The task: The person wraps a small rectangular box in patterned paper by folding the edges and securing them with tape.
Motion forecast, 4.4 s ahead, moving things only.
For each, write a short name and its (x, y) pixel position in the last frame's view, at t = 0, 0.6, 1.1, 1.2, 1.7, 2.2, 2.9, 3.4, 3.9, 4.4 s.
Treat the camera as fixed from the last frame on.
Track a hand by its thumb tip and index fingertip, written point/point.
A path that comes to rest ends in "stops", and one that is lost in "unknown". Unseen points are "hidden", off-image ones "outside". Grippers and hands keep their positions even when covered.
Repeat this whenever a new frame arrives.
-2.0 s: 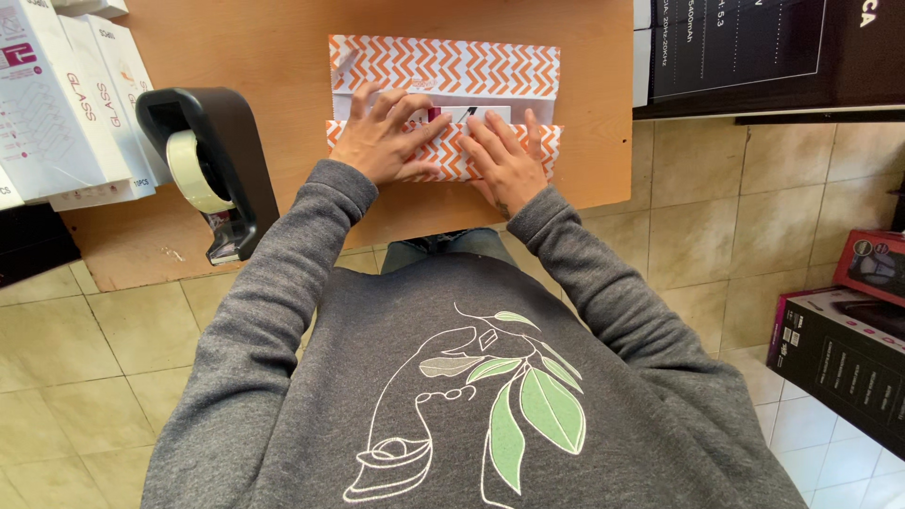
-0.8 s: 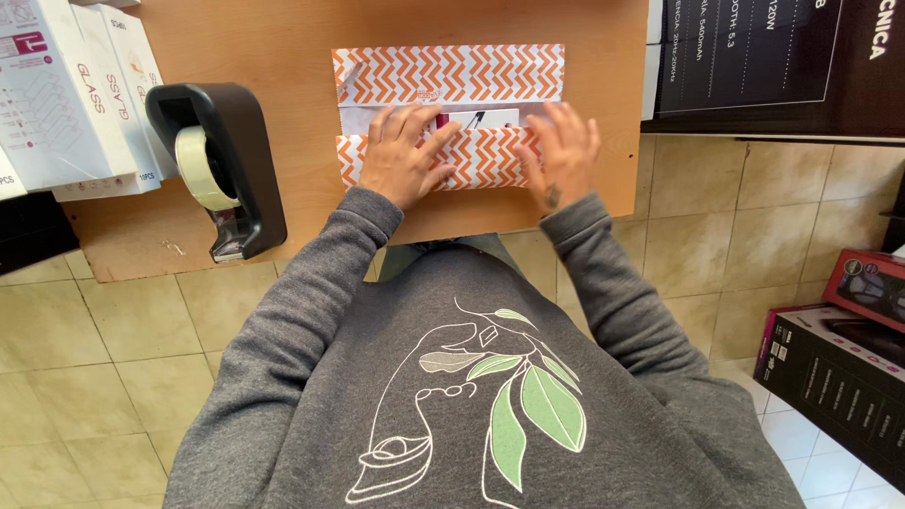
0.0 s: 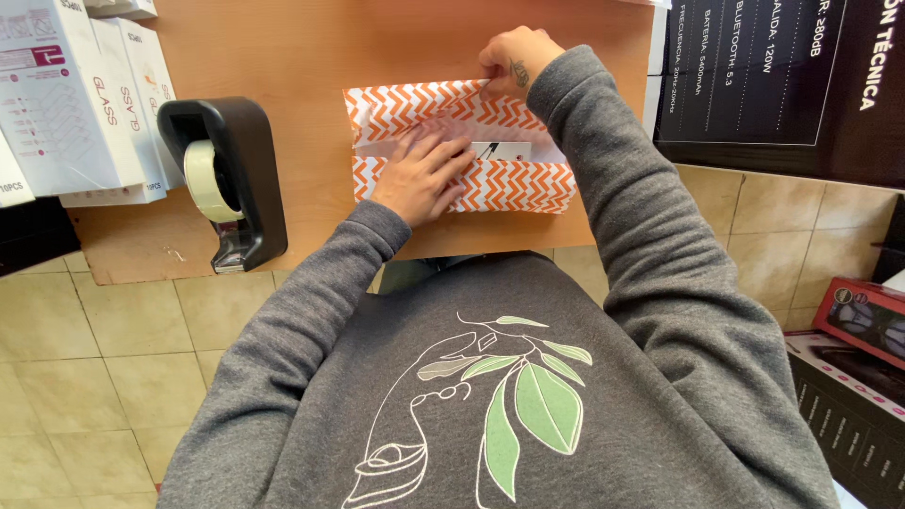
orange zigzag wrapping paper: (461, 144) (466, 141) (457, 138) (457, 138) (461, 136) (460, 137) (464, 135) (455, 134) (474, 120) (472, 123)
small white box: (475, 151) (475, 155) (458, 149) (458, 149) (462, 148) (463, 148) (469, 146) (454, 147) (477, 125) (476, 129)
black tape dispenser: (226, 181) (226, 181) (226, 181) (226, 181) (226, 181) (226, 181) (226, 181) (226, 181) (260, 166) (276, 161)
left hand: (463, 185)/(472, 152) (471, 177)/(470, 152) (451, 168)/(461, 153) (444, 172)/(461, 153) (452, 172)/(463, 153) (455, 174)/(465, 152) (454, 164)/(468, 137) (425, 176)/(436, 156) (281, 267)/(234, 241) (323, 233)/(319, 217)
right hand: (484, 95)/(497, 84) (488, 205)/(480, 182) (542, 212)/(590, 143) (546, 190)/(596, 130) (521, 218)/(594, 142) (523, 198)/(533, 166) (484, 174)/(480, 160) (481, 160)/(487, 134) (505, 148)/(513, 120) (504, 151)/(510, 125)

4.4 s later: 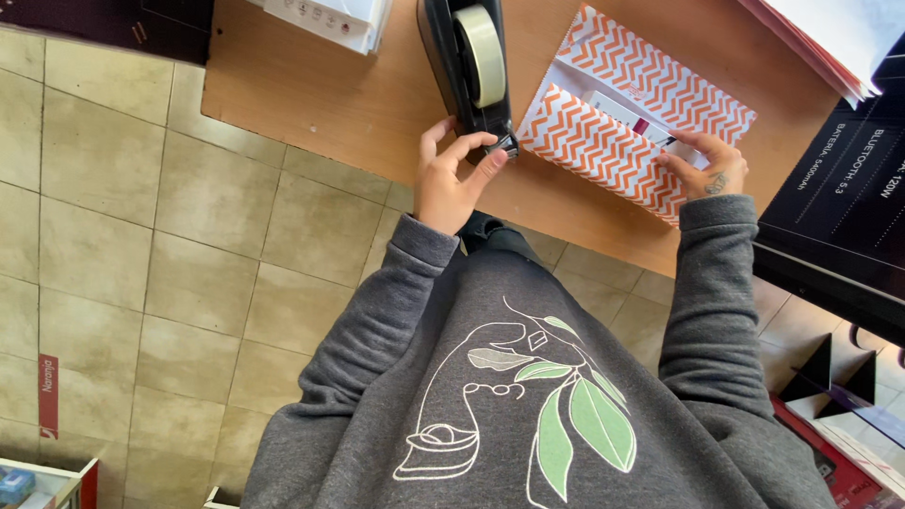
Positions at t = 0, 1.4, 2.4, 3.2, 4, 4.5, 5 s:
orange zigzag wrapping paper: (635, 116) (629, 104) (642, 118) (625, 120) (647, 107) (659, 88) (658, 133)
small white box: (636, 123) (630, 110) (633, 126) (618, 132) (643, 117) (674, 95) hidden
left hand: (501, 156)/(493, 139) (503, 152)/(492, 170) (660, 161)/(646, 125) (632, 154)/(608, 117) (645, 137)/(635, 119) (665, 175)/(671, 133) (651, 163)/(659, 151)
right hand: (655, 153)/(670, 133) (655, 143)/(670, 121) (638, 150)/(653, 135) (633, 152)/(644, 138) (683, 104)/(682, 110) (702, 59)/(716, 55) (703, 147)/(681, 162)

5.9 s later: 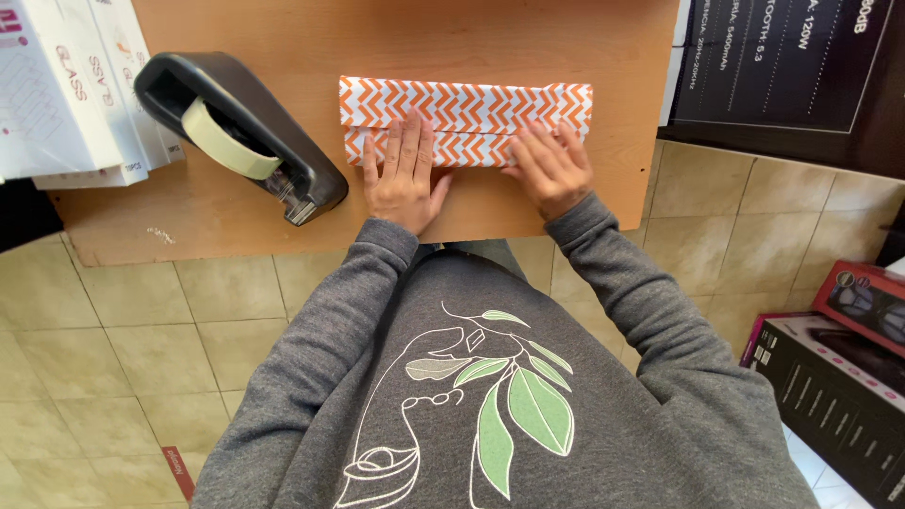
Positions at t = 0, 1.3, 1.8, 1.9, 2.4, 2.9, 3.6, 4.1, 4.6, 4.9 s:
orange zigzag wrapping paper: (465, 123) (452, 96) (447, 95) (447, 95) (448, 98) (467, 96) (471, 100) (468, 101) (453, 105) (454, 106)
left hand: (452, 166)/(430, 121) (289, 194)/(302, 205) (305, 195)/(312, 215) (304, 197)/(310, 216) (366, 206)/(345, 210) (482, 107)/(471, 107) (481, 117)/(430, 80) (485, 170)/(486, 108) (424, 167)/(421, 158) (449, 150)/(431, 139)
right hand: (498, 163)/(509, 137) (498, 143)/(512, 121) (494, 144)/(507, 119) (494, 144)/(508, 121) (489, 154)/(511, 112) (501, 132)/(497, 111) (505, 132)/(503, 115) (500, 138)/(498, 117) (481, 100)/(499, 71) (490, 115)/(482, 111)

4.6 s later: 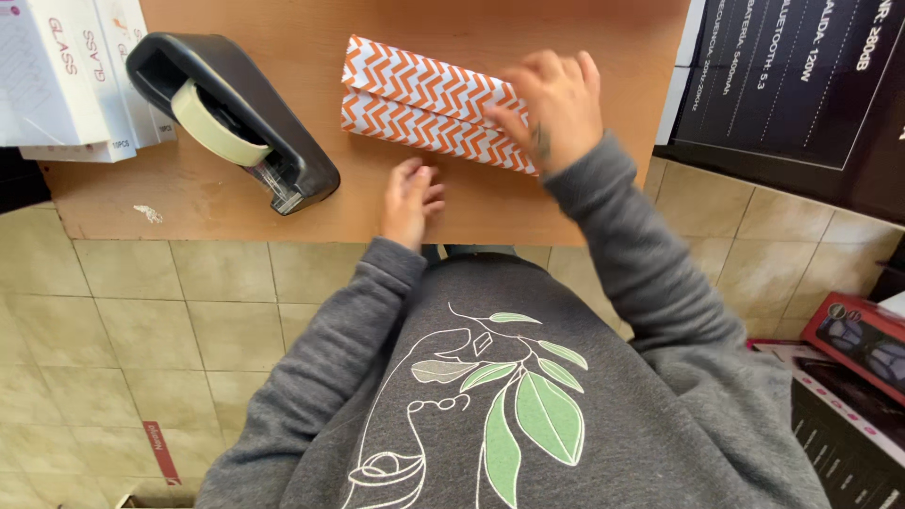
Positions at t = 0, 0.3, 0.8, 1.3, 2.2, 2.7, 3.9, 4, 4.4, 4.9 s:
orange zigzag wrapping paper: (455, 110) (457, 111) (475, 144) (477, 137) stops
left hand: (423, 169)/(421, 160) (448, 155)/(432, 141) (459, 163)/(459, 114) (547, 184)/(570, 116) (553, 184)/(579, 152) (556, 183)/(560, 158) (565, 188)/(546, 170) (565, 187)/(546, 170) (556, 177)/(561, 175) (565, 178)/(554, 172)
right hand: (484, 108)/(504, 80) (492, 123)/(485, 118) (569, 134)/(577, 110) (592, 135)/(603, 88) (559, 191)/(569, 149) (547, 207)/(565, 168) (558, 173)/(565, 177) (571, 172)/(560, 177) (569, 160)/(573, 161) (575, 138)/(583, 134)

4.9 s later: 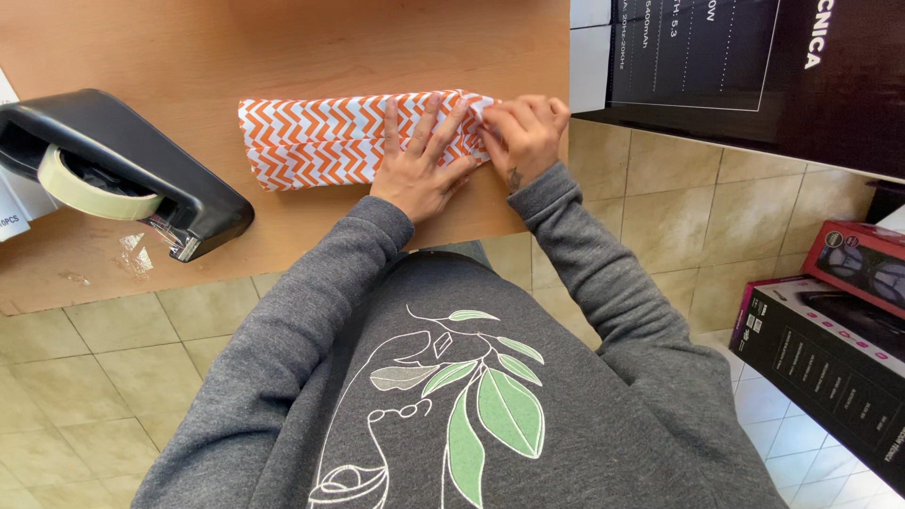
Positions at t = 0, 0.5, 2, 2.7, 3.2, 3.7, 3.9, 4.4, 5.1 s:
orange zigzag wrapping paper: (369, 140) (368, 139) (365, 135) (363, 135) (361, 132) (389, 115) (381, 89) (288, 148) (270, 167)
left hand: (475, 165)/(464, 161) (477, 164)/(469, 156) (472, 161)/(464, 156) (466, 149)/(458, 126) (426, 171)/(447, 92) (391, 158)/(370, 84) (382, 155)/(340, 64) (253, 119)/(236, 97) (254, 197)/(240, 141)
right hand: (478, 122)/(484, 116) (461, 114)/(495, 113) (493, 98)/(492, 89) (457, 152)/(450, 152) (436, 147)/(451, 133) (432, 120)/(448, 99) (422, 112)/(446, 90) (336, 175)/(369, 142) (315, 155)/(367, 127)

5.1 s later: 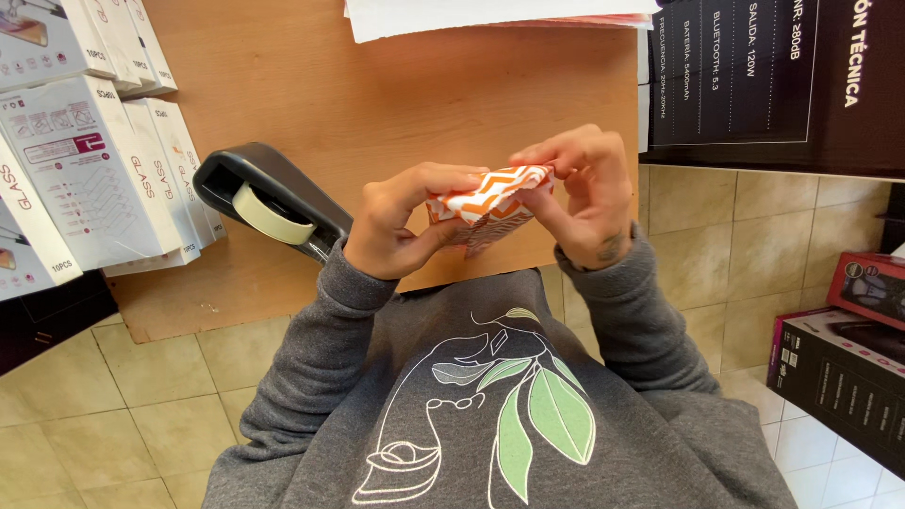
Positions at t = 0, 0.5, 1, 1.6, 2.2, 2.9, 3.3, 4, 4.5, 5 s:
orange zigzag wrapping paper: (488, 201) (482, 211) (488, 231) (488, 223) (486, 223) (469, 240) (438, 266) (457, 246) (454, 238) (454, 236)
left hand: (474, 222)/(475, 182) (480, 232)/(482, 196) (473, 245)/(469, 229) (467, 238)/(455, 239) (470, 280)/(446, 262) (457, 244)/(434, 233) (425, 270)/(384, 228) (325, 246)/(331, 244) (330, 265)/(343, 272) (350, 250)/(350, 262)
right hand: (523, 190)/(560, 170) (517, 190)/(530, 192) (515, 238)/(519, 206) (560, 258)/(531, 224) (496, 235)/(523, 226) (513, 235)/(522, 215) (463, 230)/(471, 203) (481, 196)/(488, 175) (481, 186)/(490, 163) (478, 183)/(489, 159)

